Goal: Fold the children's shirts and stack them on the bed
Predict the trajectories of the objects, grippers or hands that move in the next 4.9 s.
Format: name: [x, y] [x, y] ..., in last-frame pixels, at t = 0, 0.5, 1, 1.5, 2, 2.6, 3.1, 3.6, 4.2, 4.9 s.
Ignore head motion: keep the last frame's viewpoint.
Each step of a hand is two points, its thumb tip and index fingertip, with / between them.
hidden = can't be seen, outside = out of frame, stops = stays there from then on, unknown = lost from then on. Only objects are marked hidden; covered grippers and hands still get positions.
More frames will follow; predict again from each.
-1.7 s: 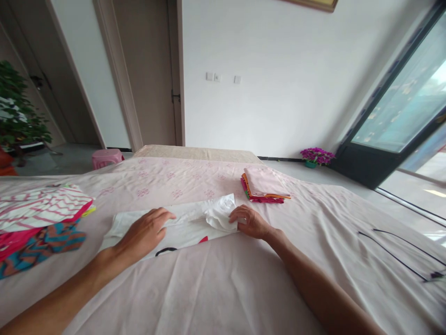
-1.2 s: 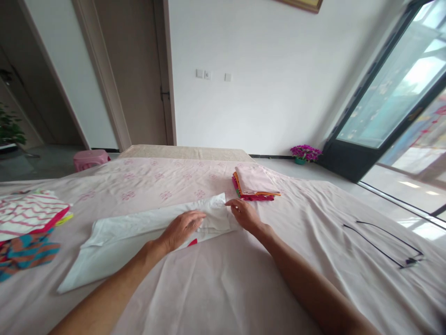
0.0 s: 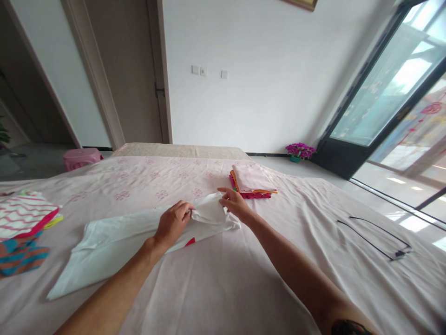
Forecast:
white shirt with red and black print: [148, 234] [149, 233] [150, 234] [150, 233] [150, 233] [150, 235] [164, 234] [155, 235] stops
left hand: [189, 213]/[194, 212] [185, 205]/[189, 203] [196, 214]/[197, 205] [191, 219]/[199, 215] [195, 218]/[204, 218] [197, 219]/[202, 215] [175, 226]/[179, 212] unknown
right hand: [221, 204]/[216, 191] [217, 198]/[212, 185] [216, 194]/[213, 184] [225, 196]/[224, 192] [220, 193]/[219, 186] [218, 207]/[212, 205] [194, 217]/[195, 203] [195, 216]/[194, 204] [195, 218]/[191, 215] [192, 220]/[190, 219]

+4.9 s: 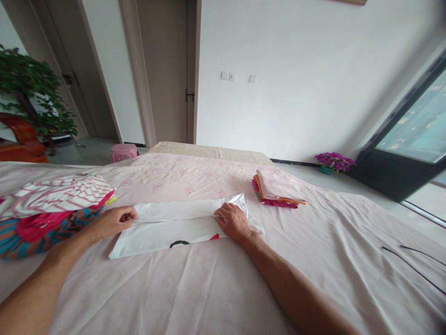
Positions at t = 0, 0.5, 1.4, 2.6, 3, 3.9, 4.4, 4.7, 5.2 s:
left hand: [132, 223]/[135, 222] [155, 210]/[156, 207] [137, 219]/[132, 209] [219, 210]/[217, 208] [224, 207]/[219, 203] unknown
right hand: [217, 218]/[215, 216] [223, 209]/[222, 198] [226, 213]/[227, 202] [230, 211]/[228, 214] [230, 217]/[224, 209] [241, 207]/[235, 197] [253, 222]/[242, 223] [253, 210]/[244, 208] [238, 210]/[238, 199]

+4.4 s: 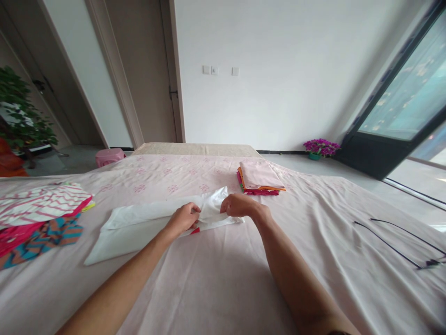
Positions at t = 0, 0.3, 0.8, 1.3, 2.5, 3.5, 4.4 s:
left hand: [200, 216]/[200, 212] [200, 207]/[201, 209] [209, 215]/[211, 209] [210, 214]/[210, 199] [202, 227]/[207, 229] [210, 227]/[207, 232] [206, 219]/[210, 208]
right hand: [231, 212]/[221, 214] [231, 200]/[224, 199] [219, 202]/[220, 192] [218, 202]/[217, 192] [249, 220]/[242, 218] [235, 220]/[230, 210] [229, 193]/[230, 194]

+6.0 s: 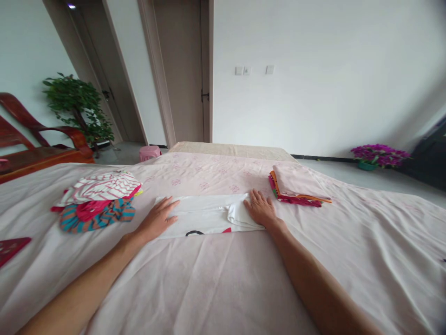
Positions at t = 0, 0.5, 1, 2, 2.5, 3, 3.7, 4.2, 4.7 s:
left hand: [174, 215]/[178, 203] [151, 212]/[155, 203] [148, 213]/[156, 211] [160, 198]/[160, 197] [145, 202]/[153, 203] [163, 205]/[166, 195] [179, 211]/[181, 200] [163, 208]/[155, 200] [165, 207]/[159, 209]
right hand: [246, 201]/[251, 192] [246, 201]/[250, 191] [246, 201]/[249, 191] [164, 207]/[168, 199] [163, 212]/[160, 213] [163, 230]/[163, 223] [240, 210]/[239, 197] stops

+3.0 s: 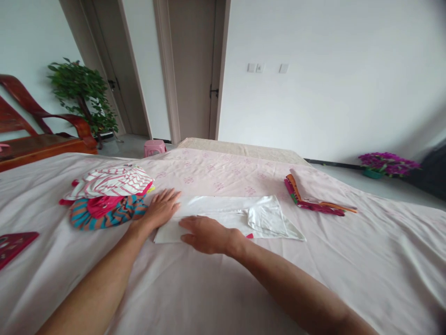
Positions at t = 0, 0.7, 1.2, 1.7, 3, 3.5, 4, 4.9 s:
white shirt with red and black print: [223, 216] [222, 218] [219, 217] [220, 218] [253, 219] [255, 220] [245, 218] [231, 218]
left hand: [178, 204]/[180, 194] [196, 212]/[197, 200] [179, 207]/[170, 199] [182, 207]/[176, 209] [258, 206]/[251, 203] [249, 222]/[246, 207] [222, 206]/[214, 197] [215, 198]/[212, 194]
right hand: [185, 234]/[182, 225] [260, 215]/[259, 201] [263, 216]/[261, 202] [263, 216]/[262, 203] [264, 216]/[262, 204] [262, 214]/[258, 199] [258, 220]/[254, 206] [267, 204]/[257, 208]

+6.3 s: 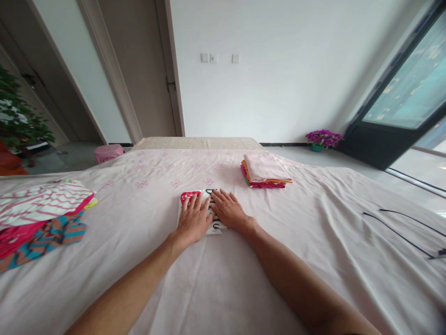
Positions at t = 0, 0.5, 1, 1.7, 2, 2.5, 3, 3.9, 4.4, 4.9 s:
white shirt with red and black print: [203, 210] [202, 208] [200, 210] [201, 210] [200, 210] [201, 211] [201, 216] [245, 161] hidden hidden
left hand: [211, 214]/[210, 198] [206, 236]/[211, 226] [203, 232]/[205, 228] [196, 233]/[204, 231] [207, 243]/[211, 239] [183, 213]/[173, 200] [200, 224]/[194, 219] [189, 213]/[183, 205] [195, 208]/[188, 199] [196, 210]/[188, 199]
right hand: [212, 207]/[209, 196] [215, 204]/[212, 197] [221, 232]/[215, 225] [220, 227]/[219, 227] [222, 242]/[210, 227] [227, 239]/[221, 233] [217, 223]/[208, 228] [252, 158]/[252, 154] unknown

